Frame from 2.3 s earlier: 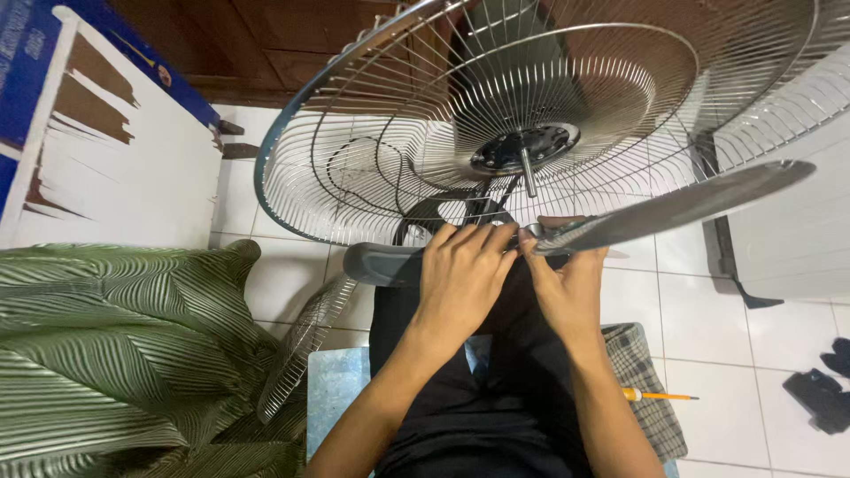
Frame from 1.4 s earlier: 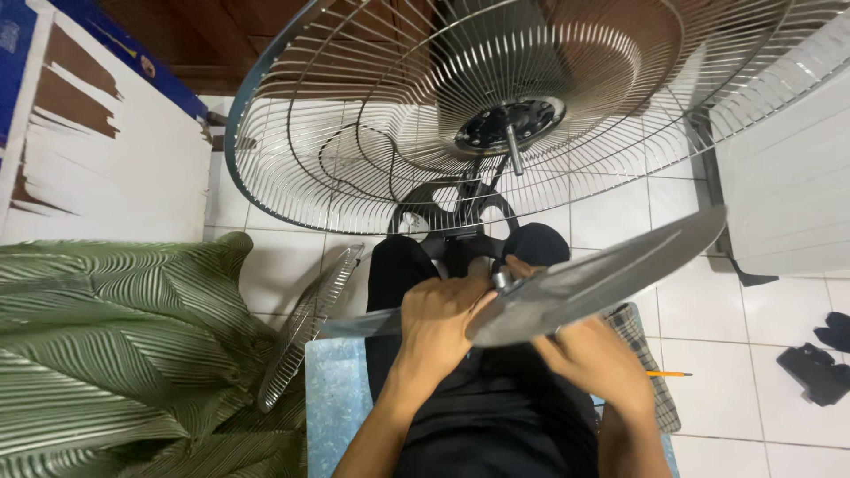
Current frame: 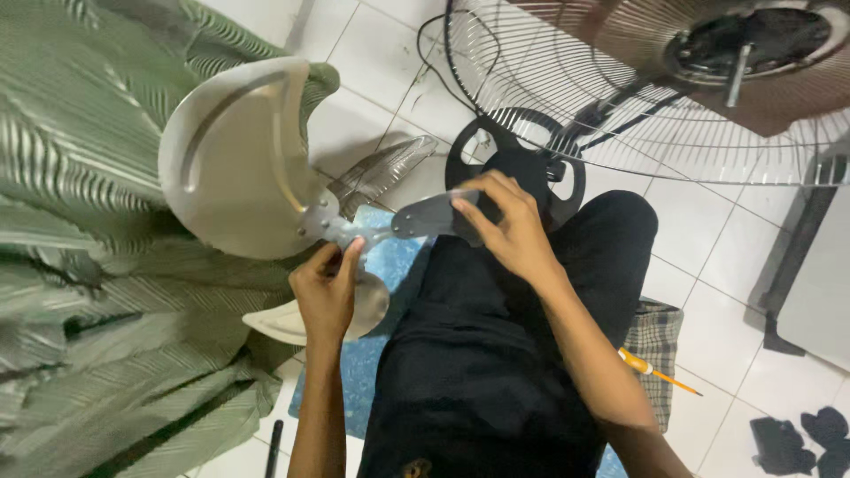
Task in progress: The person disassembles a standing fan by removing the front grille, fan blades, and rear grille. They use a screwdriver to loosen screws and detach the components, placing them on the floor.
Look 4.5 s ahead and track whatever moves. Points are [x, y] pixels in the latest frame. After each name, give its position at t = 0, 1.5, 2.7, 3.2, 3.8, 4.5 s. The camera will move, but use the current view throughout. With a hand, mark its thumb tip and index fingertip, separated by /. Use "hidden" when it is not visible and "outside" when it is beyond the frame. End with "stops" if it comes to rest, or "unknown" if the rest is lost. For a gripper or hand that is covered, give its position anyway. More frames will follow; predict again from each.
silver three-blade fan propeller: [348, 234] [355, 227] [371, 229] [368, 235] [381, 245] [381, 245]
orange and white screwdriver: [651, 369] [651, 369] [651, 369] [651, 369] [651, 369] [679, 393]
left hand: [359, 242]/[342, 268] [353, 230]/[358, 257] [383, 250]/[358, 243] [409, 244]/[381, 226] [624, 291]/[630, 280] [671, 355]/[680, 349]
right hand: [457, 206]/[459, 189] [385, 177]/[369, 148] [396, 179]/[379, 147] [467, 218]/[477, 179] [674, 327]/[699, 306] [631, 387]/[638, 361]

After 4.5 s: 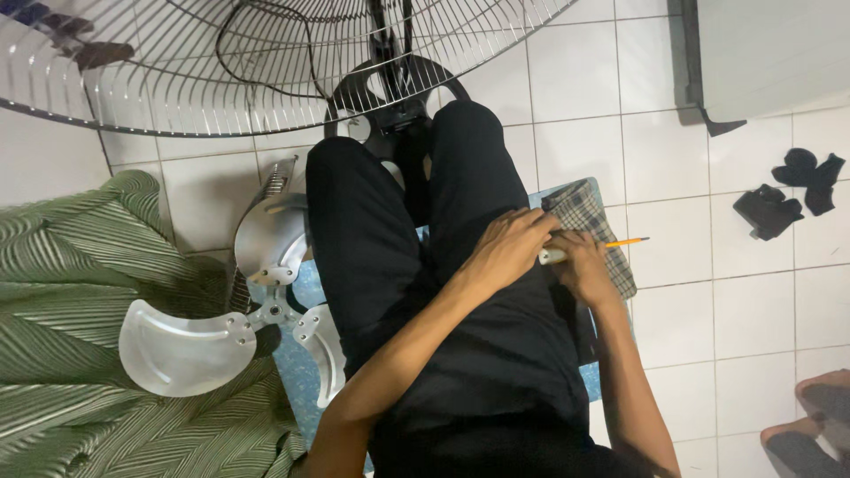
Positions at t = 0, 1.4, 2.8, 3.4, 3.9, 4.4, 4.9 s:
orange and white screwdriver: [594, 248] [478, 161] [393, 122] [400, 130] stops
round wire rear fan grille: [279, 56] [279, 56] outside outside outside stops
left hand: [547, 239]/[551, 228] outside [23, 88]/[53, 73] [21, 106]/[51, 93] [37, 123]/[58, 111] stops
right hand: [556, 270]/[547, 245] [523, 185]/[511, 179] [407, 183]/[409, 142] [412, 189]/[416, 151] [411, 195]/[415, 156] [417, 192]/[418, 153] [418, 189]/[420, 153]

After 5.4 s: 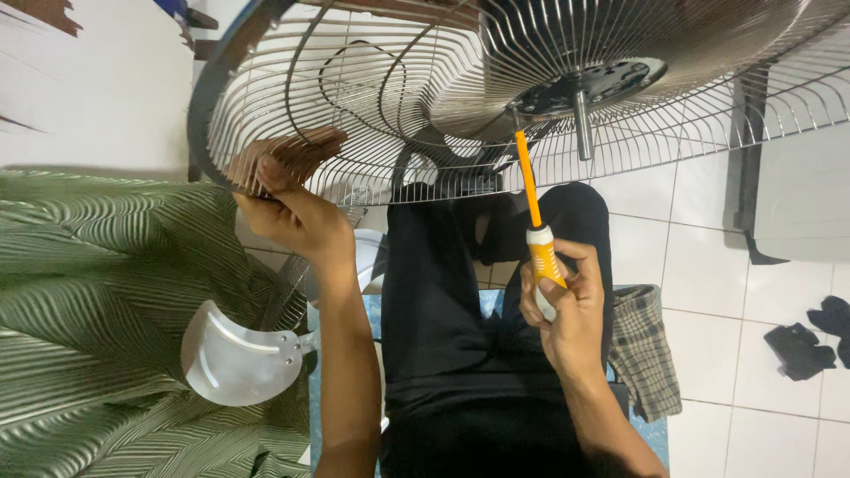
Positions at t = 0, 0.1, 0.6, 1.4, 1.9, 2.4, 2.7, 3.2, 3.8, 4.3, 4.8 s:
orange and white screwdriver: [537, 224] [537, 226] [538, 226] [537, 225] [534, 226] [537, 219] [531, 216] [535, 212] [532, 217] [530, 216] [519, 223]
round wire rear fan grille: [571, 90] [571, 90] [571, 90] [568, 86] [562, 86] [556, 82] [548, 77] [557, 68] [556, 73] stops
left hand: [267, 163]/[272, 149] [266, 164]/[271, 147] [266, 168]/[270, 151] [264, 179]/[281, 156] [275, 187]/[287, 167] [273, 183]/[282, 163] [263, 170]/[268, 141] [268, 177]/[276, 146] [274, 176]/[281, 144] [280, 171]/[254, 145] [432, 161]/[472, 148]
right hand: [542, 277]/[551, 246] [541, 277]/[550, 246] [548, 278]/[549, 247] [571, 265]/[528, 259] [545, 275]/[544, 253] [552, 261]/[551, 240] [562, 263]/[520, 239] [574, 254]/[530, 226] [562, 248]/[526, 231] [542, 239]/[526, 221] [534, 251]/[524, 228]

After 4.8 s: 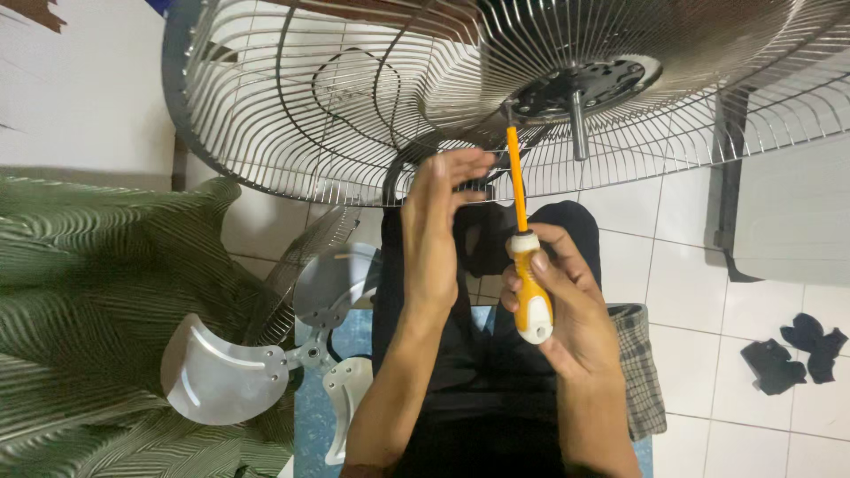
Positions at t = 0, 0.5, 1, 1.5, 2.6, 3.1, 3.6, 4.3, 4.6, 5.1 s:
orange and white screwdriver: [523, 230] [520, 229] [514, 223] [512, 221] [554, 239] [529, 161] [553, 154] [561, 163] [559, 163] [560, 174]
round wire rear fan grille: [568, 89] [568, 89] [568, 89] [568, 89] [568, 89] [566, 78] [557, 70] [563, 75] [559, 73] [560, 80]
small metal screw: [506, 108] [509, 101] [506, 93] [505, 87] [502, 73] [505, 92] [509, 93] [516, 96] [514, 100] [516, 109]
left hand: [439, 165]/[477, 153] [463, 127]/[536, 106] [459, 102]/[532, 98] [504, 113]/[526, 99] [359, 135]/[313, 130] [268, 126]/[291, 107] [283, 185]/[310, 165] [286, 199]/[316, 192] [286, 198]/[314, 173] [291, 209]/[314, 188]
right hand: [537, 258]/[528, 235] [536, 255]/[516, 232] [536, 245]/[511, 220] [543, 237]/[503, 216] [524, 232]/[527, 227] [497, 114]/[523, 93] [507, 117]/[514, 110] [512, 108]/[532, 102] [509, 113]/[529, 106] [504, 120]/[535, 112]

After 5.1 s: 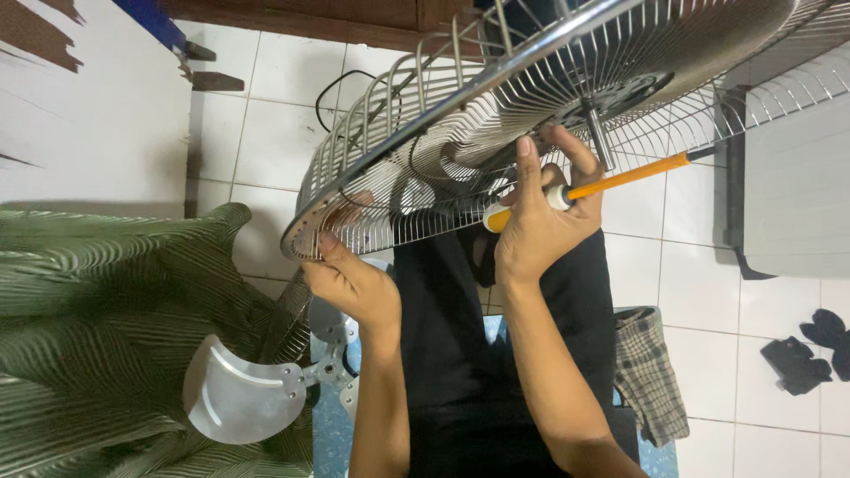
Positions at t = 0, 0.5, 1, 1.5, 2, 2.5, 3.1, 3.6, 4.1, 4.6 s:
orange and white screwdriver: [584, 190] [580, 196] [576, 203] [578, 203] [569, 204] [575, 203] [578, 207] [579, 212] [571, 215] [572, 217]
round wire rear fan grille: [584, 102] [587, 109] [588, 115] stops
small metal screw: [543, 131] [544, 139] [544, 145] [544, 148] [534, 149] [539, 148] [543, 149] [535, 153] stops
left hand: [323, 234]/[341, 211] [329, 245]/[339, 226] [328, 249]/[343, 232] [331, 254]/[343, 239] [323, 246]/[337, 222] [328, 246]/[340, 232] [327, 249]/[342, 232] [325, 248]/[340, 223] [326, 249]/[336, 228] [324, 245]/[333, 223]
right hand: [527, 140]/[557, 131] [535, 148]/[535, 145] [534, 155]/[537, 147] [538, 154]/[543, 145] [523, 160]/[538, 152] [530, 159]/[541, 148] [528, 157]/[543, 146] [519, 163]/[558, 143] [523, 161]/[542, 150] [522, 163]/[539, 154]

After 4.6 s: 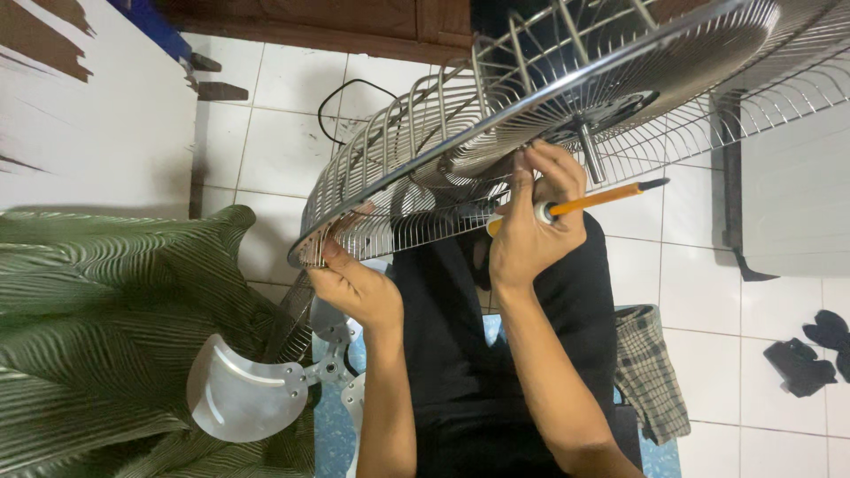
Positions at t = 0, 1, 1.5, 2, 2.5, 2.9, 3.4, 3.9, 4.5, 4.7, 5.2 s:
orange and white screwdriver: [566, 208] [563, 280] [545, 320] [567, 317] [550, 298] [580, 270] [584, 237] stops
small metal screw: [525, 147] [514, 256] [488, 311] hidden hidden hidden hidden hidden hidden hidden hidden
left hand: [327, 239]/[335, 219] [333, 301]/[330, 261] [460, 265]/[483, 291] [498, 250]/[495, 294] [552, 274]/[559, 268] [522, 231]/[528, 242] [405, 234]/[409, 241] [297, 262]/[277, 254] [322, 241]/[320, 231] [300, 237]/[274, 228] [289, 189]/[286, 172]
right hand: [516, 158]/[532, 149] [517, 266]/[516, 257] [499, 321]/[504, 302] [533, 324]/[537, 311] [539, 323]/[550, 297] [578, 305]/[592, 266] [578, 271]/[595, 228] [574, 268]/[594, 228] [584, 273]/[583, 238] [611, 274]/[565, 247] [614, 271]/[587, 268]

